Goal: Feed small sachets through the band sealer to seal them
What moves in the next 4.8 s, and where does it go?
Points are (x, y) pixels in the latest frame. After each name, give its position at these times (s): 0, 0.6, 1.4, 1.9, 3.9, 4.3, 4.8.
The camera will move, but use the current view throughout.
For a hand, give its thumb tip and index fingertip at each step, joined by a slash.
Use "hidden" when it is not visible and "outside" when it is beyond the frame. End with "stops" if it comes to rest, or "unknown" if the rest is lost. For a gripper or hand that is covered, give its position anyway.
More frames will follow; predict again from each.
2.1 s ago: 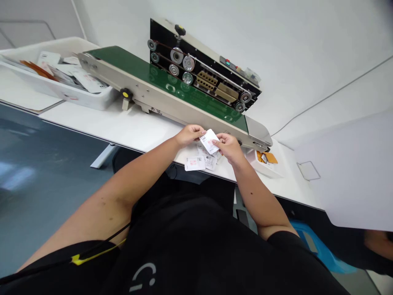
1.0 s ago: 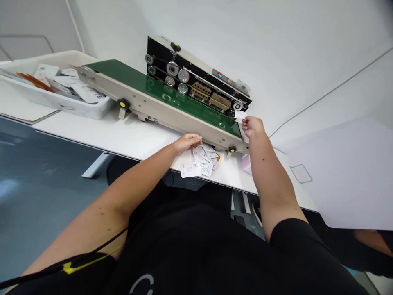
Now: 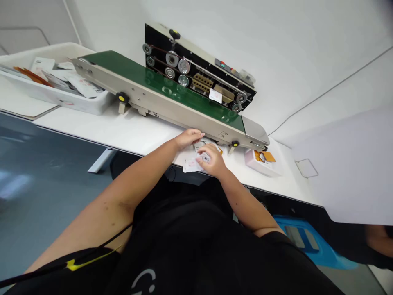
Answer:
white printed sachet: (192, 165) (212, 152) (213, 155) (211, 147) (239, 104) (236, 95) (236, 95)
left hand: (207, 134)/(199, 141) (208, 136)/(200, 142) (208, 149)/(207, 147) (208, 142)/(203, 140) (207, 136)/(203, 142) stops
right hand: (196, 158)/(198, 152) (213, 152)/(210, 146) (212, 152)/(211, 152) (214, 150)/(214, 146) (243, 105)/(244, 107) (199, 161)/(198, 151) (198, 167)/(194, 152)

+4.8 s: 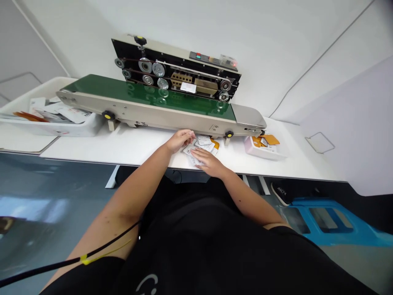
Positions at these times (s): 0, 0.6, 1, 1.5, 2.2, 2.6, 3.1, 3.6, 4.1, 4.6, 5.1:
white printed sachet: (198, 157) (221, 151) (217, 152) (210, 151) (205, 154) stops
left hand: (194, 133)/(194, 140) (198, 138)/(196, 142) (199, 141)/(196, 143) (200, 154)/(200, 148) (200, 152)/(195, 149) stops
right hand: (194, 167)/(188, 153) (233, 144)/(220, 137) (225, 146)/(213, 139) (212, 151)/(214, 139) (206, 154)/(208, 143) stops

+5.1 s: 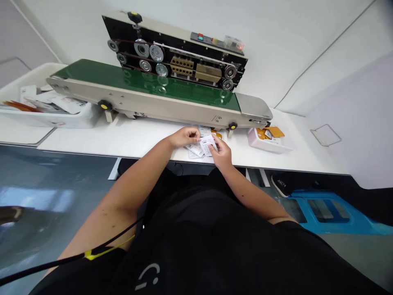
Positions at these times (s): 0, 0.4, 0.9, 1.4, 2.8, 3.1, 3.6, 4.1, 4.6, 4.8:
white printed sachet: (208, 145) (207, 146) (205, 133) (196, 139) (196, 65) stops
white printed sachet: (195, 149) (195, 149) (195, 149) (195, 149) (195, 149) (190, 146) (199, 137) stops
left hand: (202, 142)/(197, 140) (202, 141)/(199, 141) (196, 130)/(191, 132) (192, 129)/(189, 130) (198, 129)/(197, 130) (196, 126)/(194, 129) (200, 134)/(200, 131) (198, 131)/(195, 129) stops
right hand: (209, 146)/(211, 134) (209, 146)/(211, 135) (218, 138)/(215, 131) (197, 141)/(197, 143) (215, 113)/(212, 108) (186, 151)/(186, 140) (191, 145)/(193, 131) (205, 134)/(203, 132) stops

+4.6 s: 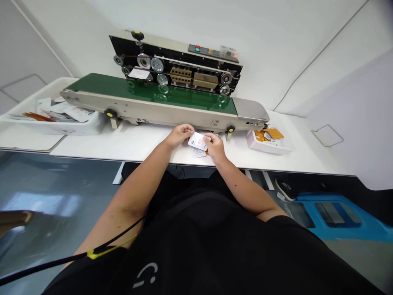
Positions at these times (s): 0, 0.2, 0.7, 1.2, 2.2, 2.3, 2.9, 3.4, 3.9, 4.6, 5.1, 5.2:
white printed sachet: (199, 141) (199, 142) (200, 142) (197, 143) (229, 91) (222, 89) (194, 85) (156, 86) stops
white printed sachet: (199, 152) (199, 152) (199, 152) (199, 152) (199, 152) (199, 152) (199, 152) (194, 151) (199, 141) (203, 136) (201, 141) (199, 143)
right hand: (203, 137)/(203, 136) (204, 137)/(203, 136) (206, 137)/(204, 137) (201, 142)/(197, 141) (235, 95)/(238, 92) (228, 92)/(232, 90) (201, 87)/(204, 88) (187, 154)/(187, 147) (199, 146)/(196, 142) (203, 142)/(206, 135) stops

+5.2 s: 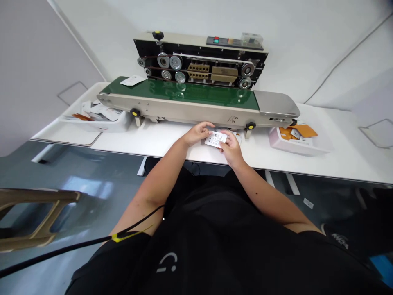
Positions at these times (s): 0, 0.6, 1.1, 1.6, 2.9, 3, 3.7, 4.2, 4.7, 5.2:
white printed sachet: (216, 139) (216, 136) (218, 132) (215, 138) (245, 96) (266, 78) (234, 78) stops
left hand: (214, 133)/(214, 127) (210, 126)/(208, 132) (213, 133)/(210, 131) (212, 132)/(213, 127) (211, 126)/(206, 129) (211, 126)/(206, 130) (211, 127)/(206, 131) (210, 127)/(205, 130) (211, 127)/(206, 130) (212, 129)/(208, 132)
right hand: (219, 142)/(221, 132) (219, 140)/(224, 128) (223, 137)/(224, 133) (217, 141)/(221, 131) (251, 101)/(252, 98) (268, 85)/(268, 85) (232, 109)/(229, 107) (215, 150)/(208, 139) (216, 156)/(202, 146) (217, 151)/(206, 147)

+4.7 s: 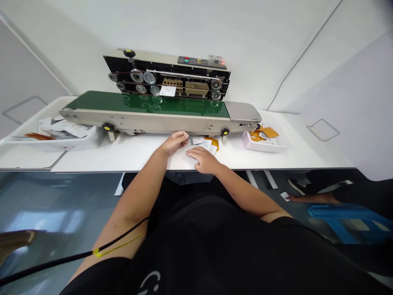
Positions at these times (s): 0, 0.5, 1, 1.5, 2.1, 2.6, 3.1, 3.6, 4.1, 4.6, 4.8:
orange sachet: (198, 153) (198, 151) (199, 149) (194, 144) (197, 142) (193, 148) (200, 113) (208, 94) (160, 98) stops
left hand: (190, 137)/(186, 140) (191, 139)/(189, 142) (195, 151)/(194, 149) (192, 138)/(189, 139) (192, 143)/(192, 137) (193, 145)/(196, 138) (193, 143)/(195, 141) (193, 144)/(195, 142) (195, 149)/(198, 142) (197, 151)/(200, 140) (199, 151)/(201, 143)
right hand: (198, 164)/(184, 156) (199, 159)/(188, 157) (203, 146)/(201, 140) (202, 144)/(202, 144) (204, 144)/(208, 136) (203, 147)/(202, 142) (217, 111)/(217, 107) (219, 97)/(222, 95) (199, 129)/(198, 127) (203, 146)/(201, 143) (203, 146)/(202, 143)

